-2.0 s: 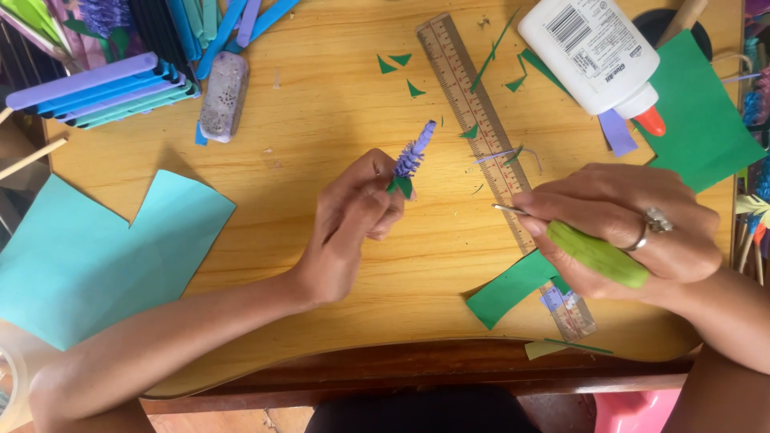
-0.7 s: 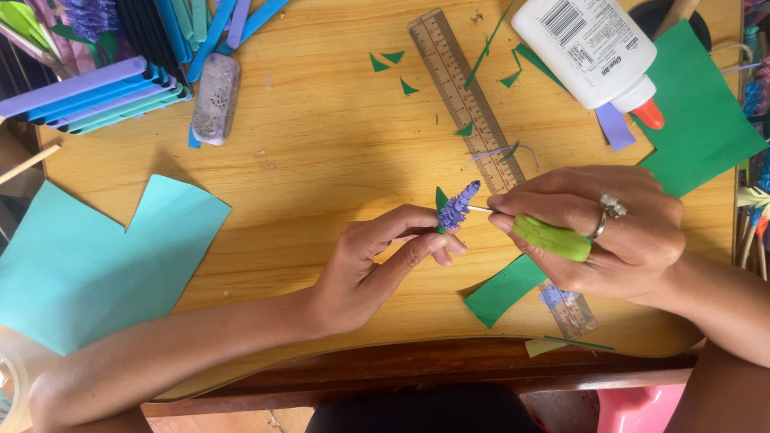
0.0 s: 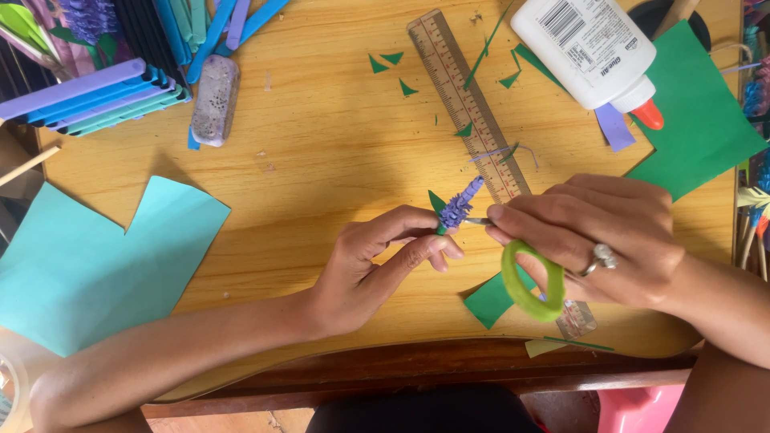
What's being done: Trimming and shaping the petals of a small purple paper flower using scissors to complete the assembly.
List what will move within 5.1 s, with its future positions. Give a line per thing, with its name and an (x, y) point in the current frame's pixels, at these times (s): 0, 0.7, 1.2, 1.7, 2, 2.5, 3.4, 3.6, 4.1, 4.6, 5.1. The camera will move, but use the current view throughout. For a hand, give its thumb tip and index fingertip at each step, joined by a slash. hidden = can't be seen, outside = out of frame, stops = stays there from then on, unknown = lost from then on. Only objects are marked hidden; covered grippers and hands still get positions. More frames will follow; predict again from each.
green-handled scissors: (541, 250) (537, 231) (548, 245) (551, 257) (555, 240) (552, 240) (544, 248) (552, 237) (551, 232) (552, 226) (561, 222)
left hand: (433, 241)/(445, 239) (425, 239)/(438, 230) (434, 248)/(448, 245) (436, 251)/(447, 247) (436, 252)/(452, 250) (438, 255)/(450, 248) (438, 247)/(443, 243) (440, 251)/(443, 238) stops
right hand: (496, 239)/(497, 220) (507, 239)/(501, 197) (509, 234)/(505, 213) (501, 243)/(507, 230) (498, 217)/(508, 209) (493, 223)/(503, 216) (509, 237)/(509, 226) (497, 211)/(508, 206) (491, 219)/(503, 205) (494, 217)/(501, 206) (499, 213)/(509, 204)

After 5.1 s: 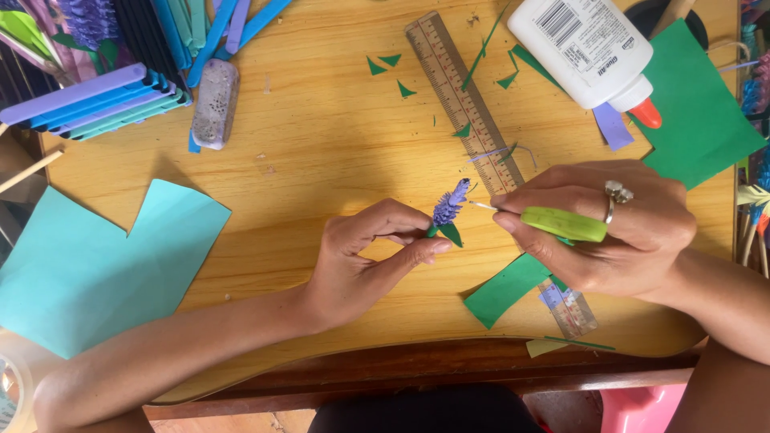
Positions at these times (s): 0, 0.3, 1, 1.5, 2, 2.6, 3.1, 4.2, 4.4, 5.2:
green-handled scissors: (557, 221) (551, 221) (543, 243) (533, 255) (547, 233) (548, 224) (533, 250) (535, 244) (527, 246) (545, 232)
right hand: (496, 213)/(505, 204) (493, 212)/(500, 204) (493, 227)/(499, 223) (494, 231)/(499, 222) (491, 217)/(501, 202) (487, 218)/(496, 207) (495, 244)/(489, 225) (487, 237)/(491, 212) (491, 214)/(495, 207) (492, 212)/(500, 202)

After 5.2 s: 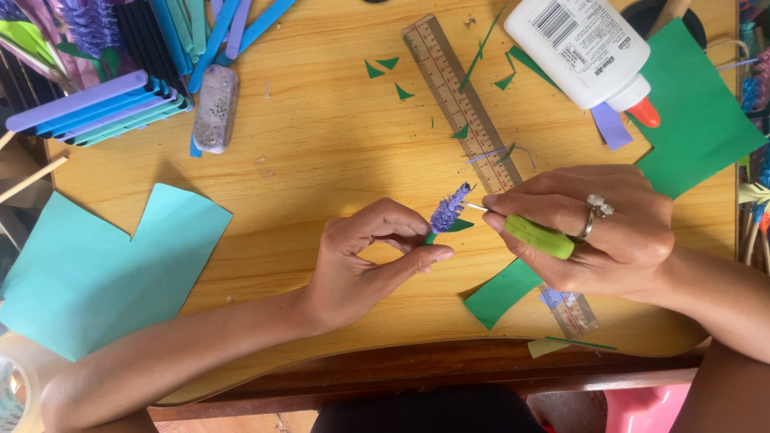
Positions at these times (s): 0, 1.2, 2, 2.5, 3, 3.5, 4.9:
purple paper flower: (448, 213) (440, 201) (436, 222) (449, 221) (426, 203) (422, 186) (431, 204)
green-handled scissors: (539, 232) (533, 251) (540, 175) (540, 175) (540, 175) (507, 165) (529, 211)
left hand: (446, 256)/(423, 243) (442, 251)/(415, 236) (423, 238)/(420, 230) (445, 256)/(429, 245) (433, 233)/(433, 217) (426, 221)/(425, 208) (425, 225)/(427, 219)
right hand: (488, 213)/(495, 202) (490, 232)/(492, 230) (461, 246)/(462, 195) (434, 259)/(442, 250) (465, 243)/(453, 218) (511, 177)/(493, 156) (522, 241)/(504, 191)

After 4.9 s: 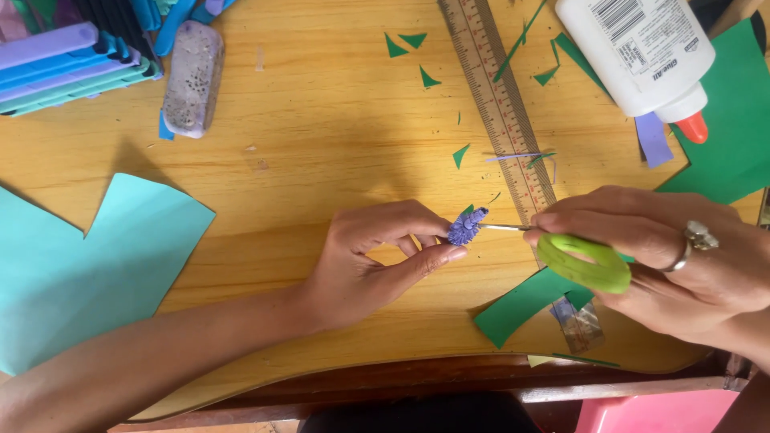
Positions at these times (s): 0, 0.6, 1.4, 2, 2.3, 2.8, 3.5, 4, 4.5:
green-handled scissors: (586, 250) (569, 243) (571, 248) (563, 251) (565, 269) (568, 250) (573, 241) stops
right hand: (562, 275)/(552, 220) (534, 242)/(546, 212) (543, 260)/(546, 213) (533, 260)/(536, 216) (529, 278)/(540, 237) (541, 252)/(542, 217) (547, 245)/(555, 216) stops

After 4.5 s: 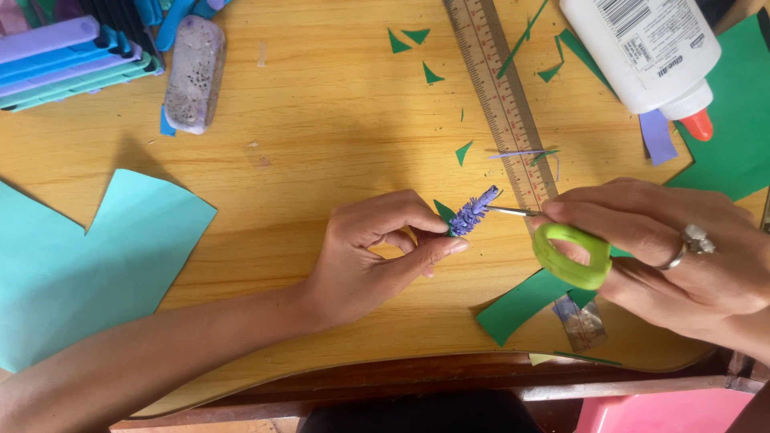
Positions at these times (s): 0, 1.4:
green-handled scissors: (580, 241) (600, 248)
right hand: (549, 244)/(561, 212) (530, 244)/(542, 224)

